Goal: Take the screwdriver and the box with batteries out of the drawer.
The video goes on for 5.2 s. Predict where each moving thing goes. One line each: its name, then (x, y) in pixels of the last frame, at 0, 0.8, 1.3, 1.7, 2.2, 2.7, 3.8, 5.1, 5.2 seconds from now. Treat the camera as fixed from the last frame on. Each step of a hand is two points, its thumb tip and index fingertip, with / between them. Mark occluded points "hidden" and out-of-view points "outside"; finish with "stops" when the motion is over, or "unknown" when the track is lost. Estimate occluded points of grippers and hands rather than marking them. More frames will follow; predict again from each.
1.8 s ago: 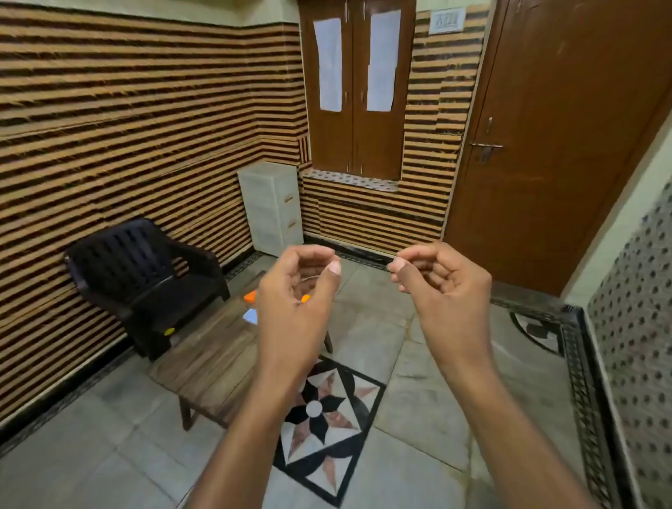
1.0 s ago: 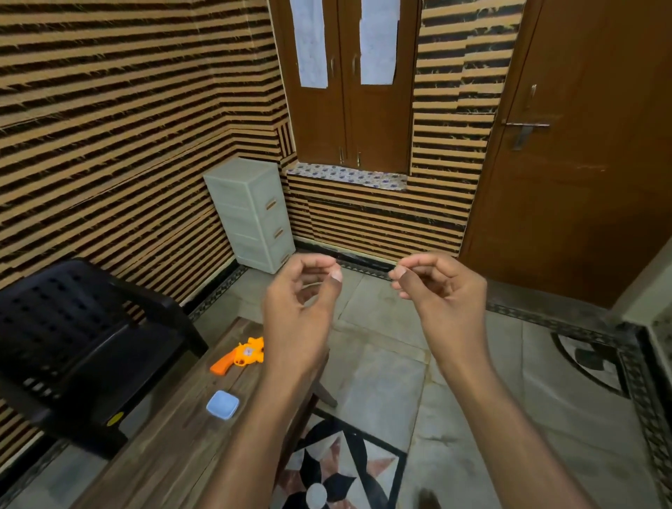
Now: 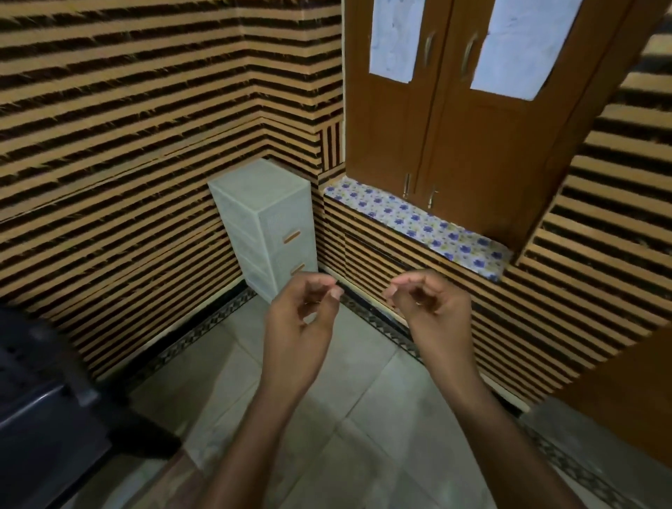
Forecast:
ribbed top drawer flap with orange handle: (288, 224) (288, 224) (288, 224) (290, 225) (302, 212) (289, 203) stops
cream plastic box with batteries: hidden hidden hidden hidden hidden hidden (300, 219) (316, 215) (316, 206)
left hand: (337, 291)/(338, 285) (284, 182)/(280, 177) (269, 206)/(266, 200) (268, 206)/(266, 199) (267, 206)/(267, 198) (266, 207)/(266, 199) (285, 232)/(280, 232) (303, 230)/(302, 230) (301, 224)/(300, 222)
right hand: (393, 293)/(390, 286) (309, 189)/(308, 187) (295, 232)/(292, 229) (300, 240)/(295, 234) (319, 223)/(314, 222) (295, 209)/(296, 204) (301, 220)/(305, 223) (323, 220)/(323, 218) (322, 212)/(321, 209)

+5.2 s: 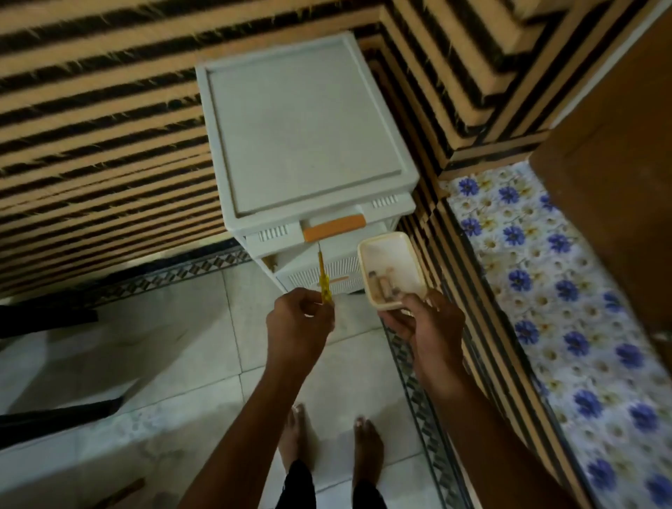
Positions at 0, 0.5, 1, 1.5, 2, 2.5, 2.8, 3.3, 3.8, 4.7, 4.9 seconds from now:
ribbed top drawer flap with orange handle: (331, 222) (331, 222) (331, 222) (331, 222) (341, 231) (338, 255) (331, 236) (329, 235) (310, 242) stops
yellow screwdriver: (324, 281) (285, 171) (277, 153) (289, 159) (289, 159) (289, 159) (289, 159) (289, 159) (289, 159) (238, 154) (162, 191)
cream plastic box with batteries: (392, 271) (365, 158) (341, 133) (341, 134) (341, 134) (341, 134) (341, 134) (341, 134) (341, 134) (301, 136) (239, 160)
left hand: (327, 306)/(326, 302) (293, 184)/(284, 187) (284, 173)/(271, 174) (278, 197)/(263, 180) (269, 215)/(265, 187) (263, 250)/(259, 194) (254, 241)/(255, 191) (256, 238)/(253, 190) (274, 173)/(263, 175) (239, 158)/(246, 166) (163, 193)/(174, 206)
right hand: (398, 300)/(401, 288) (369, 188)/(371, 182) (352, 157)/(350, 156) (349, 197)/(347, 198) (326, 263)/(338, 273) (330, 324)/(335, 299) (301, 285)/(325, 261) (277, 263)/(313, 251) (371, 180)/(375, 180) (316, 145)/(337, 144) (258, 169)/(267, 172)

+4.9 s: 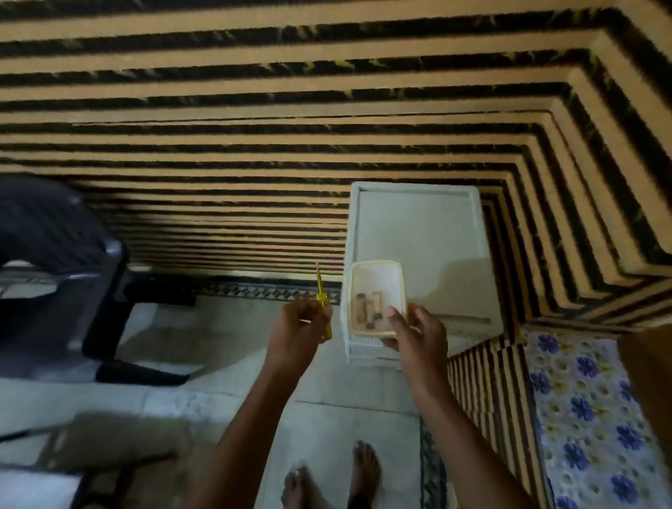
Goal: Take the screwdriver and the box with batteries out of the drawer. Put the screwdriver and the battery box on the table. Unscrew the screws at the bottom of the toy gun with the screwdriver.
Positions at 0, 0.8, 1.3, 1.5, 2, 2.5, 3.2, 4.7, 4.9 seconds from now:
yellow screwdriver: (322, 300) outside outside outside outside outside outside outside outside
cream plastic box with batteries: (377, 298) outside outside outside outside outside outside outside outside
left hand: (327, 308)/(329, 317) outside outside outside outside outside outside outside outside
right hand: (388, 310)/(390, 308) outside outside outside outside outside outside outside outside

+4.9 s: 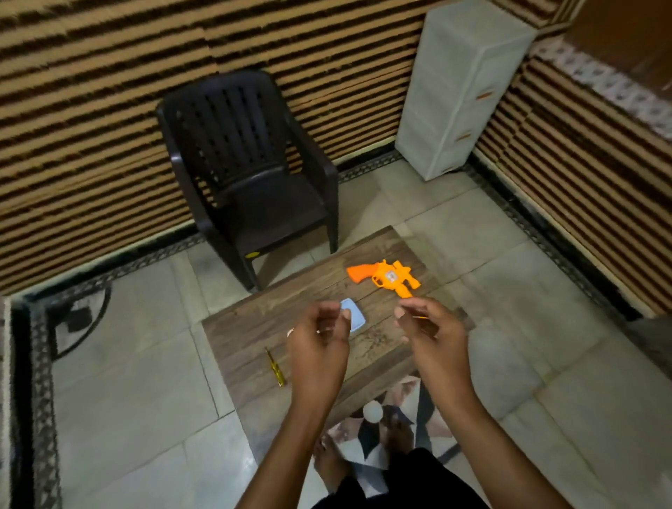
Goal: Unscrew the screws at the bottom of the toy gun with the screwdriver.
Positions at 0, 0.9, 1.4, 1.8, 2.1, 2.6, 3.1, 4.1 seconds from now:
left hand: (344, 311)/(343, 308) outside (646, 108)/(647, 101) (548, 54)/(548, 51) (492, 32)/(492, 32) (415, 48)/(418, 45) (379, 112)/(379, 106) (396, 190)/(396, 189)
right hand: (399, 310)/(398, 304) outside outside (571, 48)/(572, 44) (501, 29)/(501, 24) (415, 34)/(416, 28) (353, 100)/(353, 97) (354, 194)/(357, 191)

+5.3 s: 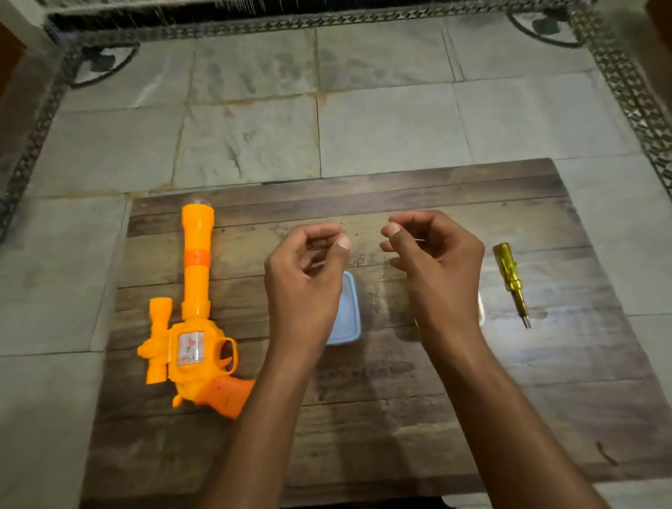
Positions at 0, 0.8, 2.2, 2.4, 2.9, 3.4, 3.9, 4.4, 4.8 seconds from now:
yellow screwdriver: (511, 281) (511, 281) (367, 371) (293, 362) (285, 341) (272, 360) (263, 372) (268, 369) (258, 383)
orange toy gun: (192, 344) (192, 344) (190, 347) (192, 337) (198, 324) (207, 313) (207, 308) stops
left hand: (340, 240)/(340, 232) (393, 450)/(395, 434) (225, 412)/(183, 403) (238, 383)/(162, 398) (228, 366)/(196, 373) (227, 361)/(213, 351) (229, 354)/(214, 349) (228, 356)/(215, 346) (226, 352)/(209, 345)
right hand: (395, 225)/(391, 220) (545, 453)/(540, 452) (365, 402)/(374, 397) (293, 392)/(292, 365) (273, 363)/(272, 344) (262, 391)/(276, 339) (258, 399)/(266, 345) (259, 397)/(274, 344) (257, 404)/(258, 366)

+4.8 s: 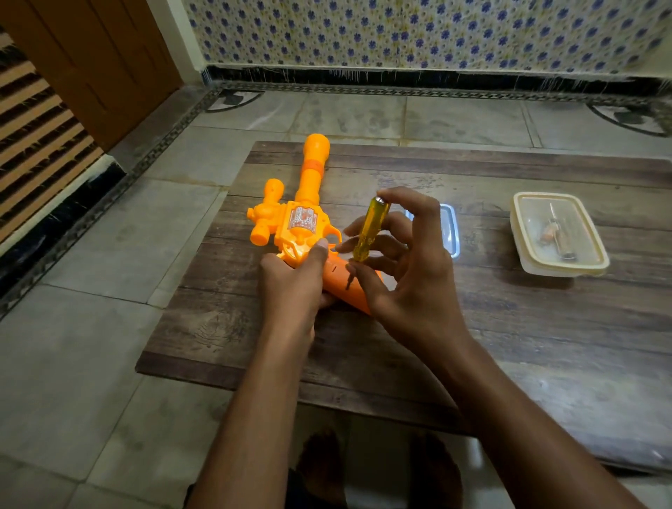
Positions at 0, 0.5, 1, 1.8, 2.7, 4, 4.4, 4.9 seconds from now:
yellow screwdriver: (366, 239) (358, 240) (358, 244) (356, 247) (358, 245) (351, 245) (353, 249) (351, 243)
left hand: (324, 238)/(301, 243) (330, 242)/(324, 244) (326, 245)/(320, 242) (326, 242)/(322, 241) (325, 242)/(321, 239) (334, 252)/(323, 247) stops
right hand: (358, 265)/(382, 200) (348, 241)/(357, 205) (366, 244)/(348, 212) (364, 224)/(353, 194) (375, 220)/(361, 192) (355, 228)/(344, 202) (354, 222)/(350, 198) (368, 227)/(353, 188)

